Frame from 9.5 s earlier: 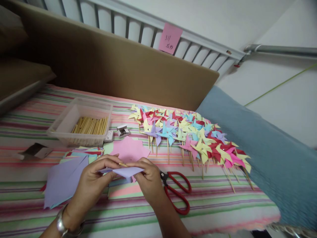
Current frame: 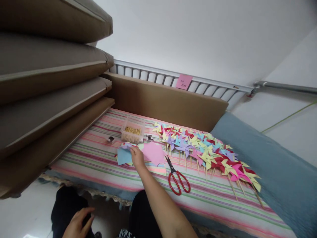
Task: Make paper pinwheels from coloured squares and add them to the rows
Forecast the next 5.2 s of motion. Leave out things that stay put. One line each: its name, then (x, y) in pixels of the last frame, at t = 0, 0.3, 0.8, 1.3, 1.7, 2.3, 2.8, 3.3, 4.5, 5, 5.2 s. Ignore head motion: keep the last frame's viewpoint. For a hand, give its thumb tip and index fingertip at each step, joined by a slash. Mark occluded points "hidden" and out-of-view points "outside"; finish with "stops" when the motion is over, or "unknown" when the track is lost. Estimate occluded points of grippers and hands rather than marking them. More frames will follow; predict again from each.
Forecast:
purple paper square: (128, 147) (133, 159) (118, 184) (115, 192) (116, 196) (120, 201) (121, 208) (125, 214) (125, 216) (133, 231) outside
red-handled scissors: (174, 175) (174, 175) (174, 175) (175, 174) (178, 181) outside outside outside outside (181, 237) (166, 221)
left hand: (94, 215)/(96, 211) (123, 180)/(125, 175) (122, 188)/(120, 183) (118, 193)/(117, 189) (118, 197)/(118, 194) (122, 202)/(122, 198) (123, 208)/(123, 206) (128, 214)/(128, 211) (129, 215)/(128, 211) (135, 230)/(135, 226) outside/(142, 234)
right hand: (131, 150)/(128, 149) (142, 159)/(139, 159) (143, 188)/(141, 184) (177, 177)/(178, 172) (182, 190)/(180, 178) outside outside outside outside outside/(166, 214) (156, 231)/(151, 208)

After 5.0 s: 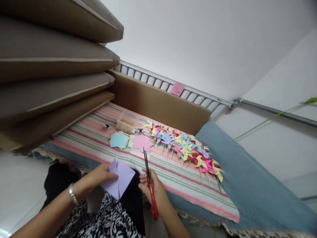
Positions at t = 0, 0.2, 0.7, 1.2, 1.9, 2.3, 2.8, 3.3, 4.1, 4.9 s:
purple paper square: (118, 178) (121, 182) (120, 165) (111, 162) (114, 165) (114, 165) (115, 166) (117, 177) (119, 166) (114, 168)
red-handled scissors: (150, 184) (141, 174) (140, 171) (138, 199) (136, 202) (136, 202) (137, 202) (152, 186) hidden (136, 202)
left hand: (119, 176)/(119, 176) (122, 180)/(124, 179) (122, 168)/(123, 165) (113, 163)/(112, 162) (116, 166)/(115, 166) (116, 166)/(115, 167) (117, 167)/(115, 166) (119, 176)/(119, 175) (122, 168)/(122, 166) (115, 168)/(115, 168)
right hand: (140, 186)/(142, 172) (134, 178)/(133, 165) (132, 169)/(136, 162) (127, 200)/(126, 194) (127, 204)/(125, 204) (127, 204)/(125, 205) (127, 205)/(126, 209) (144, 189)/(143, 174) unknown

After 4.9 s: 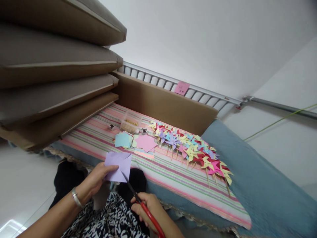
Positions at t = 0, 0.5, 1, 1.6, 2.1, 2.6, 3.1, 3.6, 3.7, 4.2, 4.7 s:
purple paper square: (118, 167) (119, 167) (116, 163) (127, 183) (124, 168) (121, 167) stops
red-handled scissors: (140, 202) (141, 202) (143, 206) (143, 176) (141, 173) (142, 176) (144, 203) stops
left hand: (119, 167)/(120, 167) (120, 167)/(121, 169) (119, 164)/(118, 166) (128, 180)/(128, 180) (128, 168)/(128, 166) (124, 167)/(125, 167) (122, 166)/(121, 166) stops
right hand: (132, 207)/(130, 204) (131, 205)/(130, 204) (142, 212)/(136, 207) (139, 180)/(137, 168) (134, 173)/(137, 164) (132, 175)/(135, 169) (135, 207)/(134, 201) (134, 206)/(133, 204) (134, 206)/(133, 204) (134, 207)/(133, 205) (136, 210)/(135, 209)

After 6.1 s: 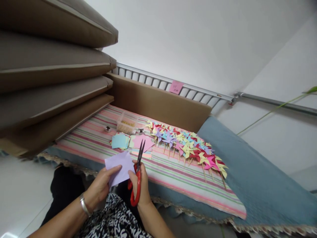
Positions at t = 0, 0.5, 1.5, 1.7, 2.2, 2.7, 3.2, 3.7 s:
purple paper square: (120, 168) (114, 168) (115, 169) (116, 169) (115, 168) (114, 165) (116, 167) (115, 169)
red-handled scissors: hidden (143, 198) (141, 200) (141, 200) (142, 201) (155, 172) (149, 153) (148, 154)
left hand: (124, 167)/(125, 165) (118, 165)/(119, 165) (118, 167)/(119, 167) (119, 167)/(119, 168) (118, 166)/(119, 167) (117, 163)/(117, 164) (118, 164)/(118, 165) (118, 162)/(119, 162)

